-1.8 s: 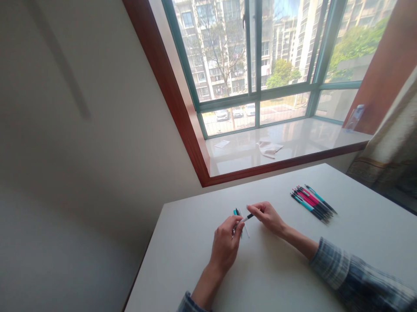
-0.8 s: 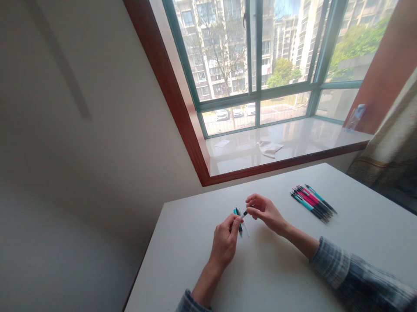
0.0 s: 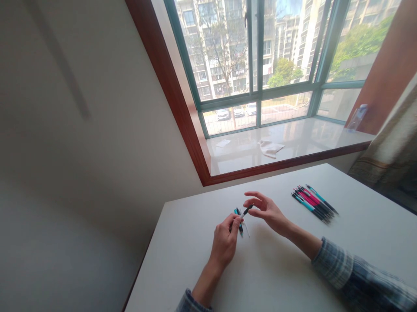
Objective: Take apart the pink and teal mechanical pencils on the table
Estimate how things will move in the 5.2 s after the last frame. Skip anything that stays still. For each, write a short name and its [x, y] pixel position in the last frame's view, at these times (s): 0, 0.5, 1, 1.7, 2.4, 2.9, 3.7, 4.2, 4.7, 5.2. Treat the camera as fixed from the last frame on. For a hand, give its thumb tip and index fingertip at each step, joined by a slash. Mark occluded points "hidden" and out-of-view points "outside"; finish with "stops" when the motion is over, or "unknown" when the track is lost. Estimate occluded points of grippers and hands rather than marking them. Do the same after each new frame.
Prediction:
white pencil barrel with black clip: [238, 219] [239, 219] [240, 220] [238, 225] [248, 228] [244, 225] [230, 217] [239, 221] [244, 227] [242, 224]
black pencil grip section: [247, 211] [246, 209] [246, 212] [263, 192] [251, 205] [260, 195] [250, 212] stops
thin white inner tube: hidden hidden hidden [257, 204] [251, 220] [247, 208] [233, 199] [242, 204] [250, 215] [245, 208]
left hand: [241, 217]/[244, 225] [239, 216]/[244, 225] [241, 217]/[245, 227] [240, 216]/[244, 224] [254, 228]/[256, 227] [249, 226]/[251, 222] [237, 214]/[238, 211] [244, 220]/[247, 218] [251, 227]/[252, 224] [247, 222]/[249, 221]
right hand: [249, 211]/[245, 196] [250, 208]/[247, 195] [250, 206]/[248, 197] [266, 189]/[266, 183] [255, 201]/[253, 191] [262, 192]/[262, 186] [257, 206]/[252, 205] [251, 204]/[248, 204] [250, 205]/[248, 208] [255, 201]/[255, 203]

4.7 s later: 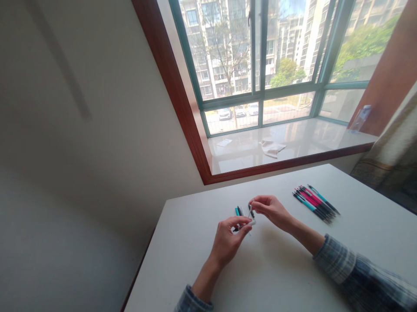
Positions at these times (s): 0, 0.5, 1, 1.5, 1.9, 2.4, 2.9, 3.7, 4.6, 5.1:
white pencil barrel with black clip: [246, 224] [243, 222] [243, 223] [243, 222] [242, 222] [242, 222] [244, 224] [233, 220] [235, 225] [236, 229]
thin white inner tube: [251, 213] [247, 207] [248, 207] [247, 207] [247, 206] [247, 206] [249, 207] hidden hidden hidden
left hand: [252, 225]/[254, 222] [249, 220]/[251, 219] [249, 220]/[251, 219] [249, 220]/[250, 219] [248, 220]/[250, 217] [248, 220]/[250, 218] [251, 224]/[254, 223] [241, 215]/[242, 209] stops
right hand: [252, 203]/[250, 206] [257, 200]/[257, 202] [255, 205]/[260, 212] [258, 204]/[253, 205] [258, 207]/[253, 207] [257, 206]/[252, 205] [249, 212]/[247, 217] [261, 210]/[256, 205] [259, 209]/[254, 209] [260, 211]/[254, 208]

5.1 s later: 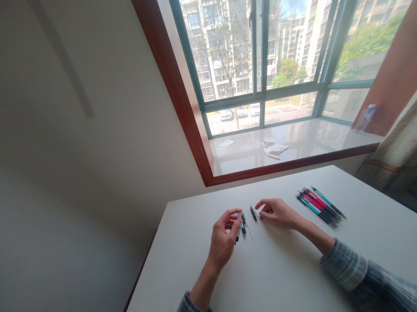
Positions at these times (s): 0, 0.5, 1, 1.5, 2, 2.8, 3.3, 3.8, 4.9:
white pencil barrel with black clip: [237, 232] [239, 234] [234, 215] [243, 212] [253, 211] [251, 219] [248, 219] [252, 222] [251, 224]
left hand: [242, 219]/[243, 212] [243, 219]/[243, 213] [225, 210]/[224, 212] [236, 215]/[234, 217] [234, 215]/[231, 215] stops
right hand: [261, 214]/[255, 211] [261, 214]/[256, 213] [250, 224]/[247, 214] [252, 212]/[250, 208] [256, 214]/[258, 212] [257, 226]/[256, 226] [258, 222]/[250, 224] [257, 223]/[249, 225] [257, 227]/[251, 230]

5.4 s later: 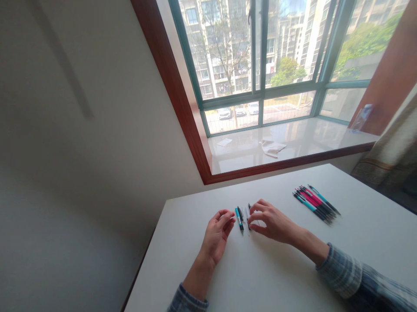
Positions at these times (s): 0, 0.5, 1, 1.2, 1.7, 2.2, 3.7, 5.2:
left hand: [234, 214]/[229, 213] [234, 213]/[230, 214] [250, 222]/[247, 225] [247, 220]/[246, 220] [234, 213]/[235, 213] [235, 214]/[236, 214] [229, 224]/[231, 212] [236, 224]/[239, 216]
right hand: [251, 226]/[249, 226] [253, 222]/[251, 224] [248, 224]/[247, 223] [250, 215]/[249, 218] [256, 209]/[256, 212] [255, 211]/[254, 213] [317, 192]/[314, 189] [292, 193]/[281, 197]

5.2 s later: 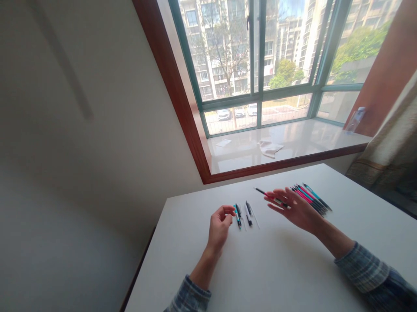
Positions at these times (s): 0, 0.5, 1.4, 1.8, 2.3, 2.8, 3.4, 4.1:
white pencil barrel with black clip: [248, 218] [248, 218] [248, 218] [248, 218] [239, 210] stops
pink mechanical pencil: [272, 198] [266, 215] stops
teal pencil barrel: [237, 217] [237, 217] [234, 212] [233, 208] [233, 208] [234, 207] [233, 212] [233, 213]
left hand: [233, 218]/[236, 211] [235, 216]/[239, 212] [235, 215]/[236, 209] [232, 211]/[235, 206] [233, 212]/[237, 206] [234, 214]/[238, 204] [237, 218]/[241, 212] [241, 220]/[244, 212]
right hand: [284, 188]/[274, 193] [270, 201]/[268, 198] [262, 215]/[257, 210] [260, 203]/[257, 202] [244, 216]/[238, 212] [246, 215]/[240, 213] [249, 203]/[246, 202] [240, 196]/[239, 200]

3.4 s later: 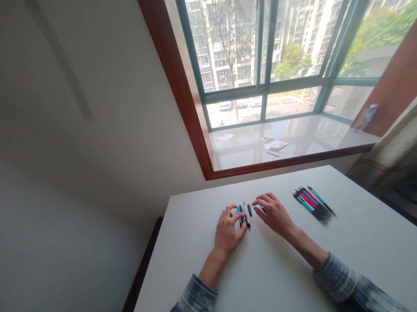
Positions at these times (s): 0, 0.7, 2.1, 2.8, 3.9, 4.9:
right hand: [256, 208]/[252, 207] [246, 199]/[245, 203] [248, 197]/[246, 201] [250, 200]/[245, 200] [260, 228]/[254, 218] [258, 217]/[252, 210]

